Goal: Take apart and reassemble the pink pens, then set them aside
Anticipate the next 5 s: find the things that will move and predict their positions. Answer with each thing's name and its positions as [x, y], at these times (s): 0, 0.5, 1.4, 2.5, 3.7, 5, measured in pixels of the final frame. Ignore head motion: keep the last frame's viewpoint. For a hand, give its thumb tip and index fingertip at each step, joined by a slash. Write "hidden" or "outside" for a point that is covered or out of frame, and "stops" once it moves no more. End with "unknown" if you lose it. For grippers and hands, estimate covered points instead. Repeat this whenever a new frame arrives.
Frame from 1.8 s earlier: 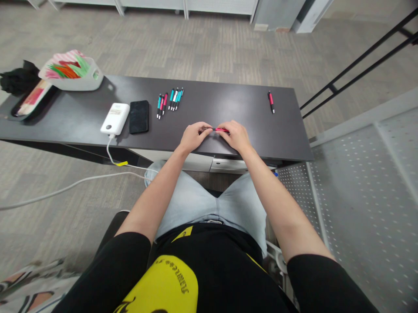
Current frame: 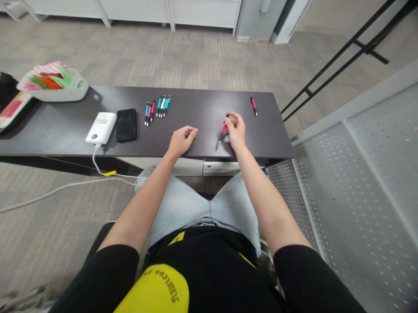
pink pen with black grip: [223, 130] [222, 130] [248, 117] [253, 107] stops
left hand: [198, 129]/[194, 136] [199, 128]/[195, 135] [203, 137]/[200, 125] [205, 137]/[199, 127] [205, 136]/[201, 124] [149, 123]/[145, 118]
right hand: [224, 111]/[224, 112] [223, 111]/[224, 112] [242, 99]/[244, 102] [260, 107]/[258, 108] [252, 113]/[250, 111] [253, 109]/[255, 107]

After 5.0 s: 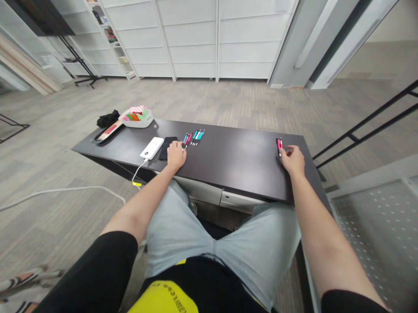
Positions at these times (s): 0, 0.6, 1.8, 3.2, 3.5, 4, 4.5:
pink pen with black grip: [187, 140] [187, 140] [182, 142] [233, 156] [237, 155] [235, 155] [220, 155]
black pen grip section: hidden hidden hidden [229, 161] [232, 158] [230, 159] [216, 153]
left hand: [184, 149]/[182, 144] [188, 146]/[182, 144] [182, 152]/[181, 149] [228, 164]/[228, 162] [220, 157]/[223, 161] [228, 166]/[227, 160] [215, 148]/[214, 152]
right hand: [279, 149]/[281, 147] [279, 149]/[282, 149] [280, 151]/[286, 150] [236, 145]/[246, 147] [247, 144]/[255, 150] [238, 144]/[249, 146] [221, 155]/[225, 160]

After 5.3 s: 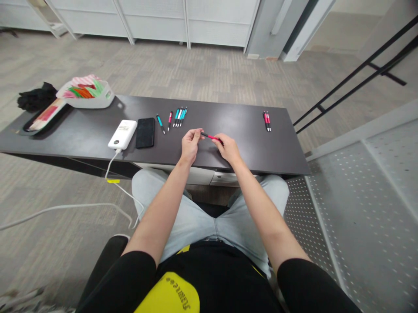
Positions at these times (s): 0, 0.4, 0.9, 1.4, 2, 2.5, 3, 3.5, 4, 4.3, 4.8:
pink pen with black grip: [210, 136] [210, 135] [211, 137] [212, 137] [219, 135] [218, 132] stops
black pen grip section: [204, 134] [204, 135] [205, 135] [206, 135] [211, 133] [213, 128] [215, 127] [212, 126] [212, 127] [210, 127] [214, 125]
left hand: [202, 124]/[200, 132] [203, 125]/[201, 133] [203, 125]/[200, 137] [204, 126]/[200, 136] [203, 137]/[200, 137] [206, 134]/[202, 129] [220, 123]/[218, 125] [212, 120]/[215, 127] [212, 120]/[215, 127] [209, 123]/[213, 126] [213, 121]/[216, 124]
right hand: [209, 140]/[211, 143] [211, 137]/[209, 140] [211, 139]/[207, 141] [207, 140]/[211, 140] [213, 133]/[213, 136] [214, 131]/[214, 136] [217, 131]/[212, 140] [216, 133]/[213, 138] [217, 132]/[213, 134] [217, 133]/[213, 134] [217, 132]/[214, 139]

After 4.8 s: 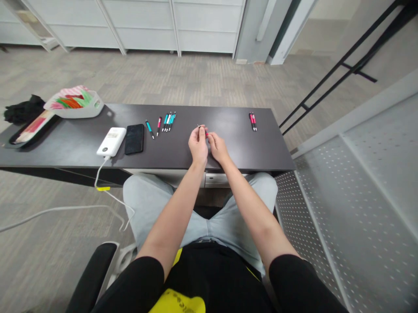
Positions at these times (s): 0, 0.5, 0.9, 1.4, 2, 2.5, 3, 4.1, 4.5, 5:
pink pen with black grip: [206, 134] [207, 140] [212, 140] [206, 146] [206, 146] [208, 148] [209, 146] [216, 144] stops
black pen grip section: [202, 128] [203, 131] [206, 135] [200, 144] [200, 145] [201, 146] [202, 143] [188, 137] [193, 139] [192, 137]
left hand: [200, 124]/[204, 126] [208, 123]/[206, 133] [215, 127]/[210, 133] [205, 137]/[196, 145] [205, 139]/[197, 147] [206, 137]/[197, 150] [208, 145]/[203, 143] [193, 139]/[190, 137] [197, 142]/[194, 139] [193, 143]/[197, 137]
right hand: [205, 134]/[203, 141] [203, 133]/[205, 148] [206, 141]/[203, 143] [204, 147]/[199, 148] [204, 147]/[201, 150] [204, 148]/[202, 149] [204, 146]/[202, 150] [211, 143]/[213, 147] stops

